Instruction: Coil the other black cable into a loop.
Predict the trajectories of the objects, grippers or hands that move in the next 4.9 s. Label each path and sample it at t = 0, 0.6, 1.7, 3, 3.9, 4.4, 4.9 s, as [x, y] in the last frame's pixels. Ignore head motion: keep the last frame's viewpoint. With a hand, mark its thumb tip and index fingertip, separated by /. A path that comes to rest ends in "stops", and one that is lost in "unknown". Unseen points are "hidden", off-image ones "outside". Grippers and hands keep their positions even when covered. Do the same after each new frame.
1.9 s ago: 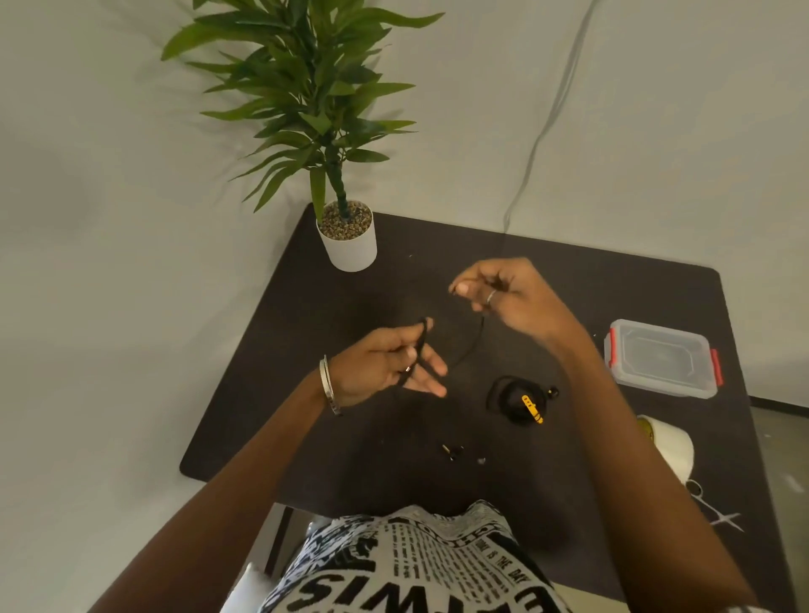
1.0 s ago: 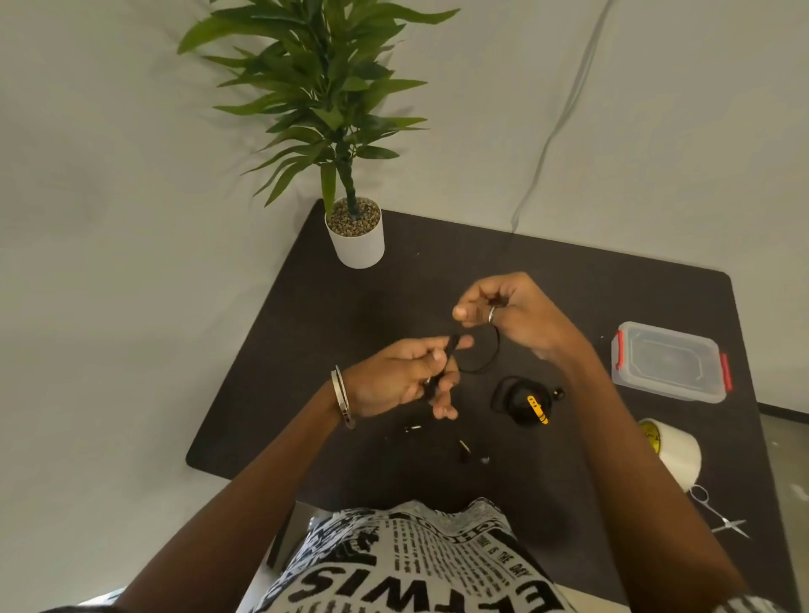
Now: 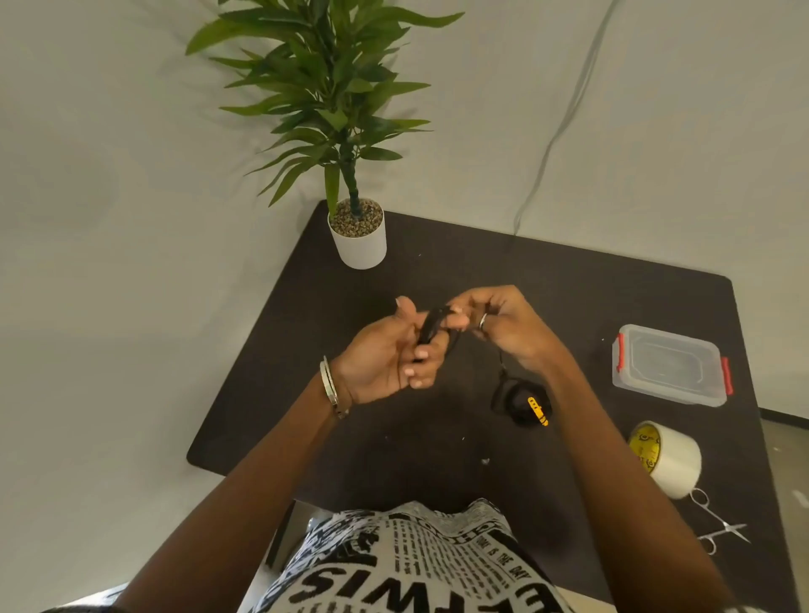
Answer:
black cable with gold plugs: [435, 326] [421, 361] [440, 388] [451, 370] [458, 372] [453, 367] [454, 373]
left hand: [415, 296]/[472, 327] [424, 308]/[430, 343] [447, 347]/[448, 370] [444, 340]/[449, 351] [453, 347]/[460, 359] [446, 342]/[451, 350] [455, 348]/[456, 357]
right hand: [448, 315]/[441, 317] [435, 362]/[428, 369] [450, 356]/[440, 356] [441, 368]/[435, 355] [460, 367]/[460, 355] [465, 366]/[466, 331] [459, 369]/[454, 339]

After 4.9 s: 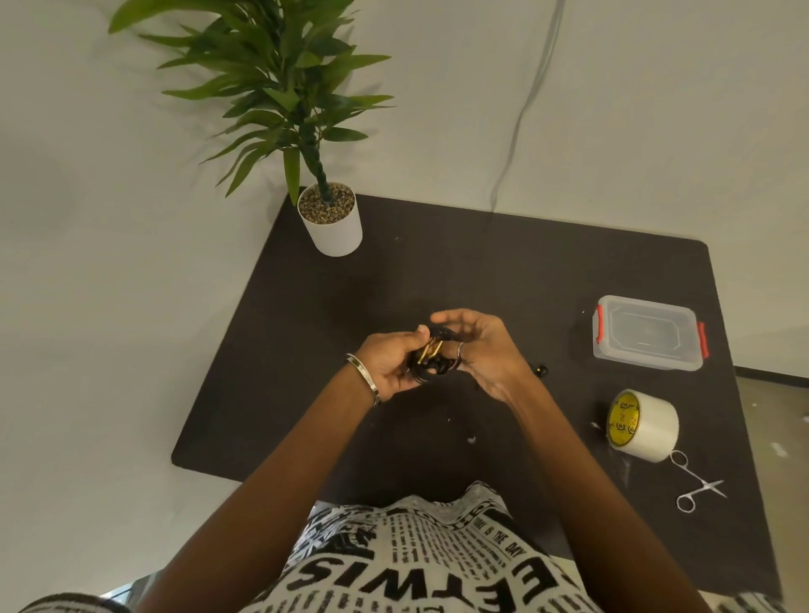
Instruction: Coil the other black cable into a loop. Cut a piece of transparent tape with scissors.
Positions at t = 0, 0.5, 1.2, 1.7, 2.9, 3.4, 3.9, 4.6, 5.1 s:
black cable with gold plugs: [434, 356] [430, 361] [418, 380] [406, 384] stops
roll of transparent tape: [642, 425] [642, 425] [642, 425] [642, 425] [637, 422] [636, 424] [645, 430] [640, 428] [660, 424]
left hand: [432, 331]/[434, 340] [433, 334]/[435, 345] [409, 371]/[417, 363] [396, 377]/[399, 364] [520, 371]/[531, 371] [610, 472]/[598, 451] [647, 463]/[632, 458] [638, 456]/[622, 450] [640, 467]/[635, 448]
right hand: [438, 352]/[431, 322] [445, 345]/[432, 331] [437, 365]/[439, 355] [425, 385]/[426, 375] [639, 409]/[643, 395] [643, 448]/[648, 432] [658, 452]/[659, 433] [658, 445]/[656, 424] [688, 417]/[675, 412]

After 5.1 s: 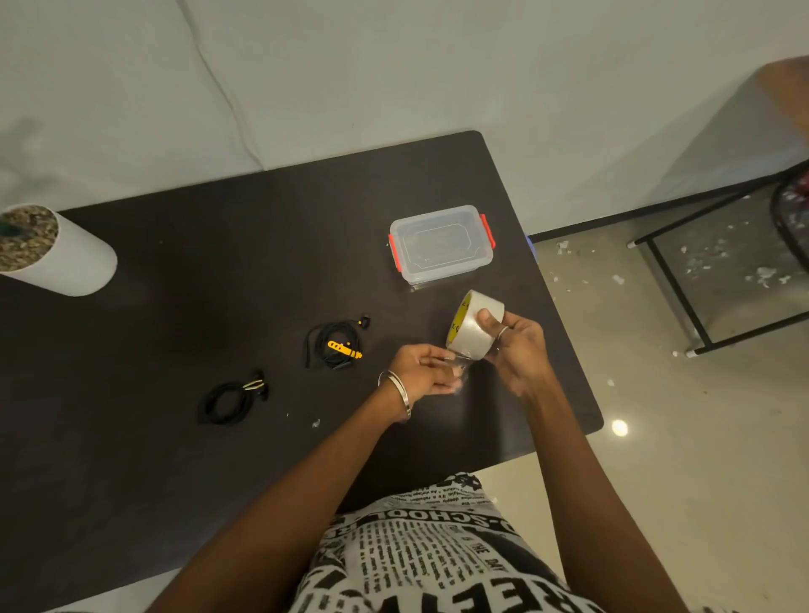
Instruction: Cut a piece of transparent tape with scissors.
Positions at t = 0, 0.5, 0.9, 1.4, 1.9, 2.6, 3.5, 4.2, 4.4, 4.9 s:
small metal scissors: [535, 356] [535, 356] [535, 356] [535, 356] [535, 356] [535, 356] [538, 351] [494, 380] [490, 374] [482, 379]
left hand: [460, 377]/[454, 360] [430, 362]/[434, 358] [438, 330]/[433, 342] [439, 354]/[434, 323] [443, 342]/[429, 332] [424, 338]/[426, 336] [429, 339]/[431, 333] [425, 341]/[430, 337] [426, 341]/[430, 337] [434, 353]/[435, 342]
right hand: [480, 314]/[473, 312] [474, 316]/[473, 314] [468, 313]/[469, 307] [480, 303]/[481, 306] [452, 318]/[477, 294] [462, 358]/[462, 336] [499, 348]/[500, 344] [495, 363]/[527, 365] [473, 388]/[511, 377] [471, 389]/[483, 386]

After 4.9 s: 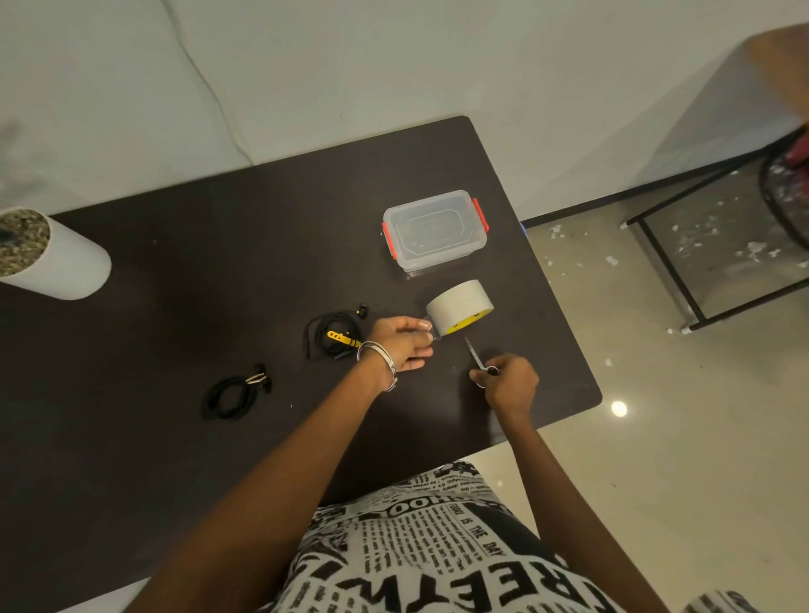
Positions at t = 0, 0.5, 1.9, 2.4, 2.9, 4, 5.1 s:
roll of transparent tape: [459, 307] [465, 304] [475, 300] [471, 303] [468, 303] [467, 304] [460, 306]
small metal scissors: [480, 364] [449, 368] [450, 348] [446, 333] [443, 328] stops
left hand: [431, 339]/[432, 329] [443, 345]/[432, 327] [430, 326]/[434, 318] [428, 328]/[434, 319] [425, 329]/[432, 322] [429, 324]/[437, 316] [432, 307]/[433, 305]
right hand: [470, 374]/[481, 370] [448, 377]/[444, 361] [440, 354]/[447, 387] [441, 349]/[447, 386] [442, 341]/[446, 383] [446, 331]/[452, 373] [450, 333]/[452, 376]

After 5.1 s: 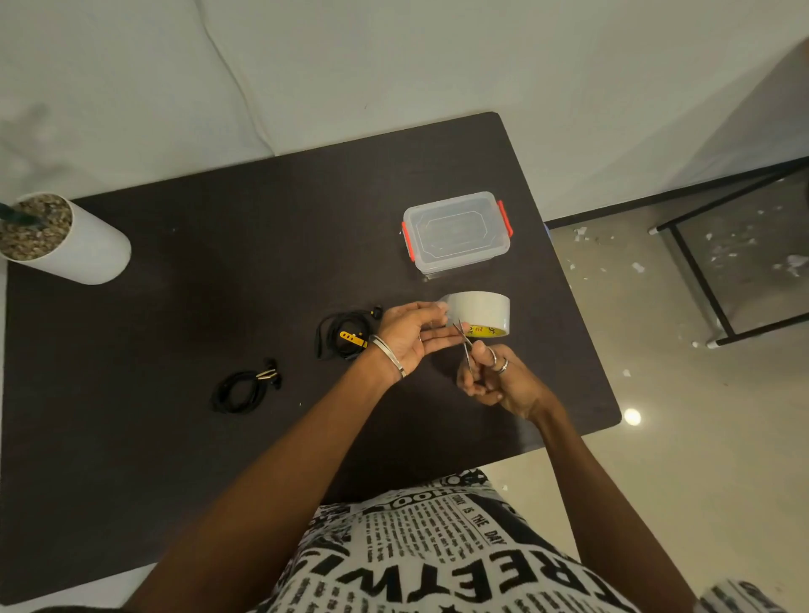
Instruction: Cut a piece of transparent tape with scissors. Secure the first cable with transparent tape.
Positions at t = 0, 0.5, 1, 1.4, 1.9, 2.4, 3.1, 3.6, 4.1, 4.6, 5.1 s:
small metal scissors: [469, 345] [462, 337] [465, 345] [469, 342] [459, 337] [461, 341] [469, 334] [465, 348] [461, 357] [483, 364] [516, 349]
piece of transparent tape: hidden hidden hidden hidden hidden hidden hidden [435, 315] [426, 293] [443, 279] [433, 279]
left hand: [450, 312]/[451, 311] [450, 320]/[453, 322] [450, 318]/[452, 321] [449, 318]/[453, 324] [445, 320]/[446, 325] [446, 319]/[447, 321] [453, 324]/[455, 325] [438, 313]/[435, 318] [430, 310]/[429, 290] [460, 310]/[451, 277] [450, 297]/[445, 274]
right hand: [468, 343]/[466, 386] [461, 331]/[458, 371] [456, 355]/[472, 377] [467, 338]/[469, 378] [455, 331]/[462, 368] [452, 344]/[469, 372] [467, 327]/[471, 368] [465, 343]/[475, 382] [459, 352]/[453, 392] [468, 380]/[476, 393] [514, 365]/[533, 368]

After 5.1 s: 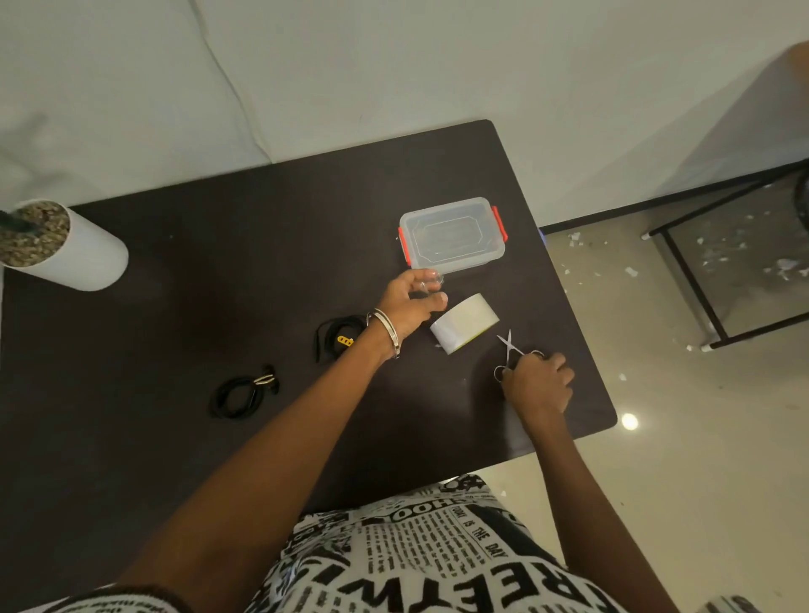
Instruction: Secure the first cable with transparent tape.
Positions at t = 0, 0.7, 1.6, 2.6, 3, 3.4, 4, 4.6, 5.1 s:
black cable with gold plugs: [240, 396] [240, 396] [249, 388] [257, 380] [279, 357] [309, 345] [315, 352] [325, 349] [330, 349]
piece of transparent tape: [430, 283] [324, 308] [283, 326] [239, 340] [273, 312] [305, 301] [297, 325] [307, 329] [312, 327]
left hand: [446, 301]/[441, 279] [315, 309]/[325, 300] [217, 360]/[219, 347] [233, 372]/[238, 365] [260, 345]/[261, 328] [283, 338]/[286, 322] [287, 334]/[296, 333] [292, 339]/[304, 341] [304, 342]/[307, 335]
right hand: [510, 368]/[530, 372] [324, 314]/[324, 313] [296, 322]/[288, 328] [238, 377]/[246, 337] [268, 355]/[280, 313] [291, 334]/[310, 300] [303, 347]/[302, 324] [304, 341]/[308, 324] [319, 332]/[328, 315]

